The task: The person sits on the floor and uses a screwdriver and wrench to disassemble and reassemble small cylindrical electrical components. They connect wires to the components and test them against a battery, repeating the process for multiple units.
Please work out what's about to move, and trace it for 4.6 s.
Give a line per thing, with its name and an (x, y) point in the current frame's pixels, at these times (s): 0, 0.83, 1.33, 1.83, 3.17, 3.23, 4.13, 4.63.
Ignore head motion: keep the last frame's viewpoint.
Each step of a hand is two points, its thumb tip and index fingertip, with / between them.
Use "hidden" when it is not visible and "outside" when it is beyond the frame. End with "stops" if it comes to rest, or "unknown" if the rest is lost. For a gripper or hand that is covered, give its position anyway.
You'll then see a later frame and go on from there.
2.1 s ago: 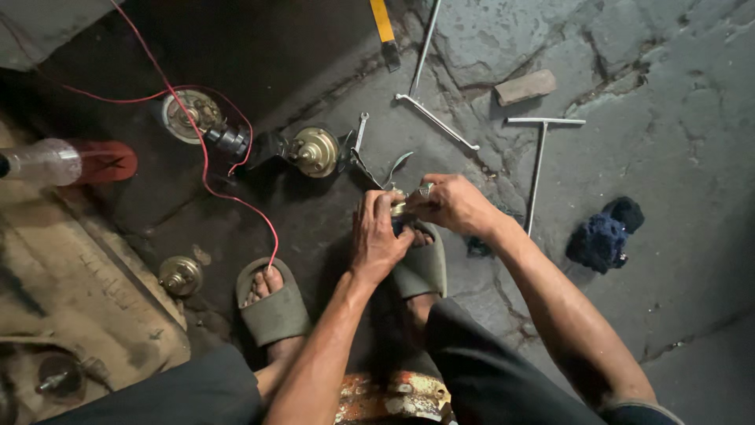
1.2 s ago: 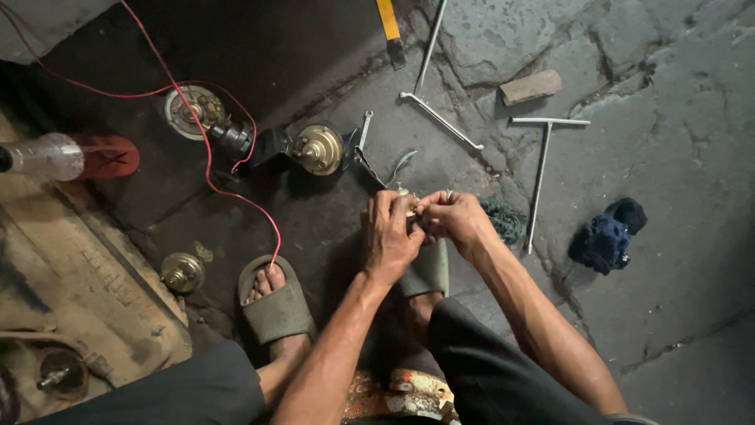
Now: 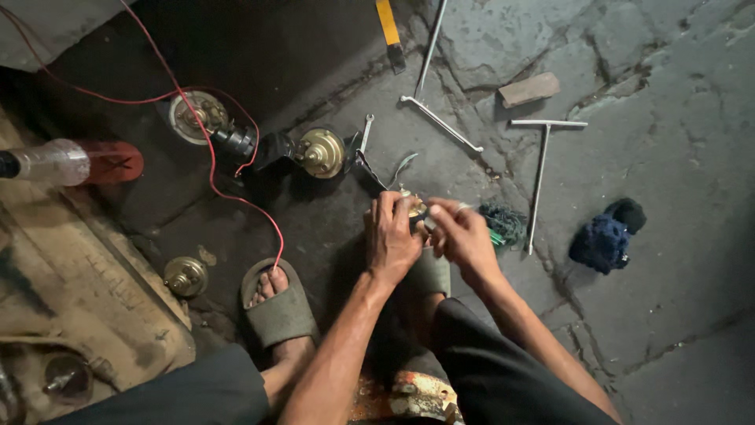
black and brass horn: (413, 214) (406, 213) (388, 208) hidden outside outside outside outside
small silver combination wrench: (366, 133) (366, 133) (401, 143) (502, 158) hidden hidden hidden hidden
left hand: (423, 226)/(417, 202) (430, 236)/(420, 214) (401, 213)/(396, 201) unknown
right hand: (440, 215)/(434, 215) (399, 154)/(387, 133) (415, 151)/(415, 142) (496, 159)/(494, 154) outside outside outside outside

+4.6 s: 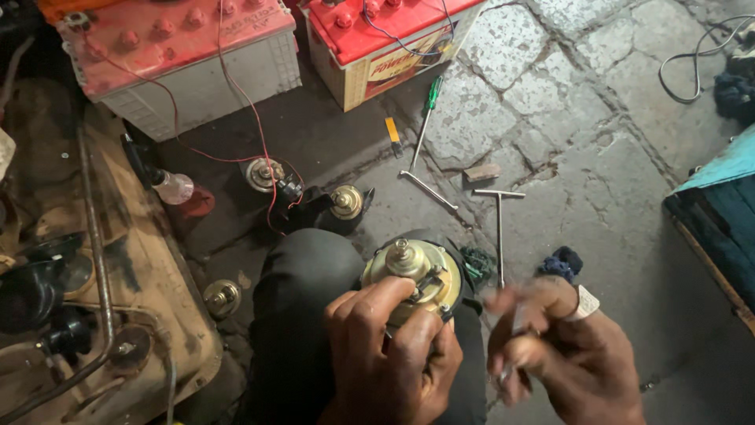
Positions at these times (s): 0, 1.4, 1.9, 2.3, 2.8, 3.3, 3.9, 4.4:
black and brass horn: (413, 282) (409, 283) (416, 283) (416, 283) (407, 283) (414, 279) (384, 289) (348, 329)
small silver combination wrench: (514, 336) (459, 341) (490, 291) (505, 301) (469, 347) (473, 323) (439, 271) hidden
left hand: (444, 318)/(431, 311) (437, 319)/(430, 311) (443, 316)/(434, 315) (446, 318)/(431, 313) (434, 314)/(426, 314) (436, 314)/(427, 316) (406, 325)/(409, 306) (379, 341)/(364, 308)
right hand: (527, 342)/(512, 325) (532, 371)/(504, 338) (548, 282)/(506, 296) (577, 306)/(540, 313) (512, 368)/(488, 366) (522, 348)/(485, 345) (438, 278)/(414, 291) (383, 312)/(392, 301)

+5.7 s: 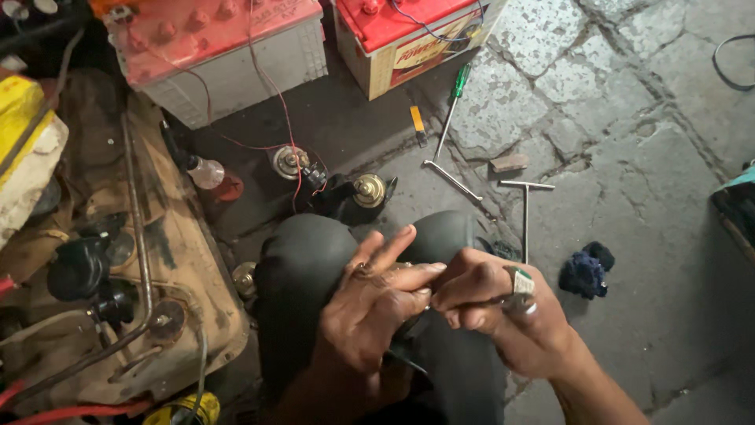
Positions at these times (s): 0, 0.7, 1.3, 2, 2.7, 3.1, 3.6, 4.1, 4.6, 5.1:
black and brass horn: (399, 331) (326, 311) (364, 318) (391, 313) (395, 315) (391, 313) (392, 311) (393, 315) (396, 316) (396, 308)
small silver combination wrench: (478, 295) (294, 234) (366, 277) (408, 260) (411, 263) (406, 259) (407, 253) (410, 253) (417, 260) (422, 250)
short green-handled screwdriver: (496, 258) (496, 258) (504, 233) (454, 315) (461, 319) (462, 319) (460, 308) (460, 322) (463, 332) (474, 329)
left hand: (423, 353)/(417, 295) (281, 302)/(307, 271) (340, 301)/(361, 295) (401, 302)/(395, 289) (402, 305)/(395, 292) (403, 305)/(390, 291) (398, 300)/(388, 291) (396, 309)/(391, 286) (408, 312)/(393, 290) (411, 301)/(396, 282)
right hand: (464, 322)/(442, 308) (490, 250)/(495, 243) (533, 265)/(544, 257) (503, 399)/(496, 347) (502, 408)/(497, 345) (509, 396)/(494, 342) (506, 395)/(500, 350) (510, 404)/(518, 369) (517, 416)/(540, 387) (527, 414)/(554, 372)

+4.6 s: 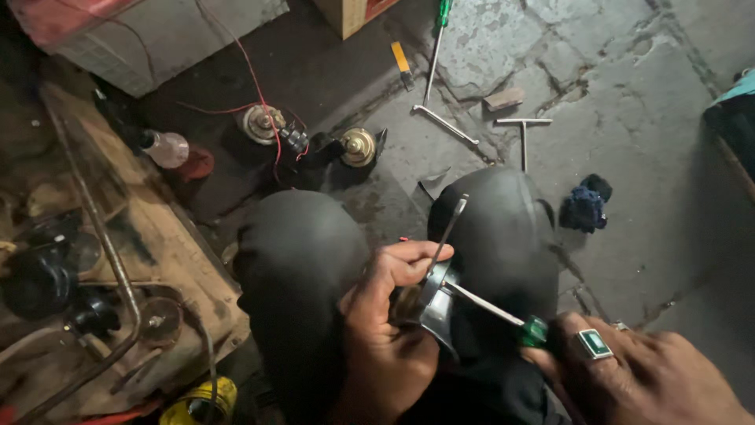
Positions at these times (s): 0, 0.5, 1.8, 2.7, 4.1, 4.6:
black and brass horn: (429, 303) (431, 297) (438, 311) (447, 305) (424, 309) (414, 295)
small silver combination wrench: (447, 234) (454, 222) (441, 232) (455, 230) (439, 229) (426, 214)
short green-handled screwdriver: (530, 329) (554, 334) (524, 329) (528, 332) (558, 332) (587, 315)
left hand: (441, 295)/(424, 275) (446, 284)/(428, 267) (440, 292)/(435, 281) (458, 292)/(442, 275) (429, 302)/(416, 282) (419, 291)/(397, 266)
right hand: (548, 368)/(574, 340) (560, 368)/(583, 320) (558, 382)/(545, 318) (551, 369)/(547, 327) (585, 384)/(540, 333) (597, 353)/(557, 308)

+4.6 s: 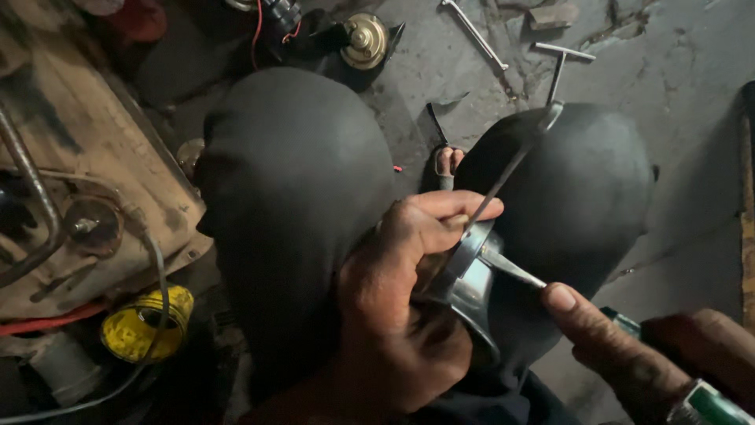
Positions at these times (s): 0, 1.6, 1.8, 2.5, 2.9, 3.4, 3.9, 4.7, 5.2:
black and brass horn: (462, 281) (480, 216) (460, 195) (562, 335) (587, 340) (607, 370) (628, 370) (628, 385) (622, 377)
small silver combination wrench: (510, 169) hidden hidden (688, 227) (701, 264) (662, 257) (701, 359) (686, 272) (731, 284)
short green-handled screwdriver: (604, 316) (627, 264) (657, 250) outside outside outside outside outside outside
left hand: (462, 273)/(452, 237) (485, 198)/(502, 200) (462, 183)/(485, 179) (537, 354)/(620, 386) (562, 378)/(677, 411) (626, 401)/outside (624, 420)/(715, 411) outside outside/(689, 421)
right hand: (593, 353)/(568, 300) (593, 317)/(567, 234) unknown

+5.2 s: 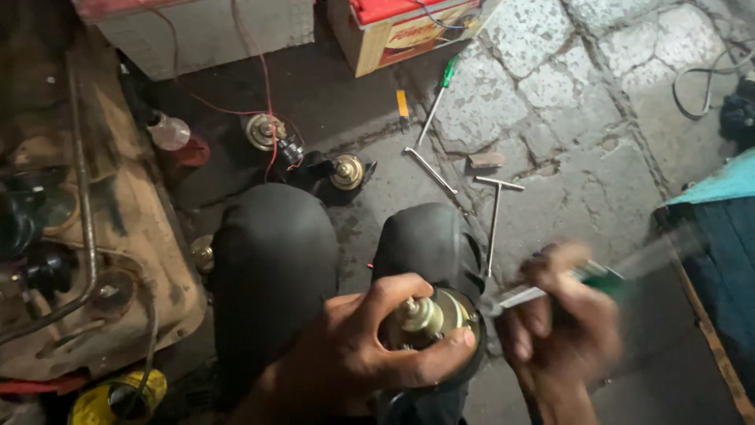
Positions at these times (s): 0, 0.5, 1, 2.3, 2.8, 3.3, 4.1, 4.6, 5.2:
black and brass horn: (432, 333) (430, 330) (430, 335) (412, 260) (423, 267) (622, 118) (375, 193) (374, 219) (380, 223)
small silver combination wrench: (523, 295) (515, 315) (518, 285) (497, 232) (509, 171) hidden hidden (411, 205) (404, 208)
short green-handled screwdriver: (602, 279) (622, 340) (582, 260) (546, 301) (574, 226) outside (409, 166) (438, 199) (429, 208)
left hand: (436, 382)/(465, 353) (439, 372)/(465, 343) (439, 361)/(469, 349) (361, 239)/(363, 222) (378, 245)/(364, 216) (588, 185)/(563, 54) (384, 194)/(382, 181) (389, 228)/(388, 208) (390, 228)/(387, 211)
right hand: (572, 284)/(554, 281) (565, 333)/(556, 320) (565, 270)/(541, 278) (519, 248)/(519, 239) (534, 183)/(531, 173) outside (397, 159)/(398, 160) (423, 197)/(419, 200) (417, 202)/(413, 204)

